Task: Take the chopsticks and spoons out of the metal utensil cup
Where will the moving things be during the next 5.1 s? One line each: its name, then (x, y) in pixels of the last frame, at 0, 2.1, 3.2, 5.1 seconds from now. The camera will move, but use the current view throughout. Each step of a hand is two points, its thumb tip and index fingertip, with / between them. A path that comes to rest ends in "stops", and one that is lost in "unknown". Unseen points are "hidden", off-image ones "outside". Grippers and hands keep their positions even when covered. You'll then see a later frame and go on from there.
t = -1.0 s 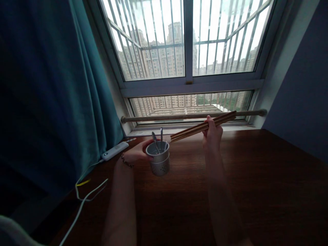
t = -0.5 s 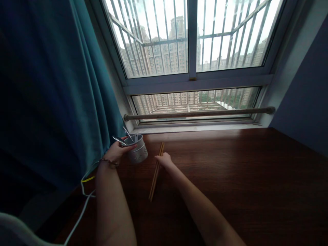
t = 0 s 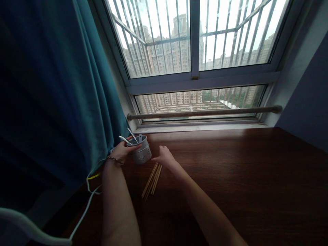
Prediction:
metal utensil cup: (141, 150) (186, 132) (167, 144) (138, 157)
bunch of wooden chopsticks: (153, 179) (158, 173) stops
pair of metal spoons: (131, 139) (168, 168) stops
white ceramic soup spoon: hidden hidden (171, 133) (181, 155)
left hand: (142, 147)/(138, 138) (172, 151)/(169, 156) (166, 143)/(159, 128) (140, 153)/(130, 146)
right hand: (152, 161)/(158, 149) (182, 134)/(189, 123) (163, 152)/(166, 136) (178, 136)/(183, 141)

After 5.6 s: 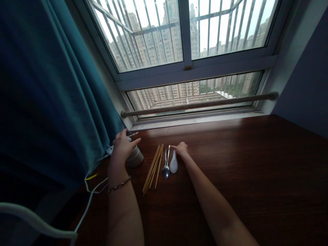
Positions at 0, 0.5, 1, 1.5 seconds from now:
left hand: (140, 139)/(127, 130) (226, 173)/(235, 164) (272, 244)/(279, 222) outside

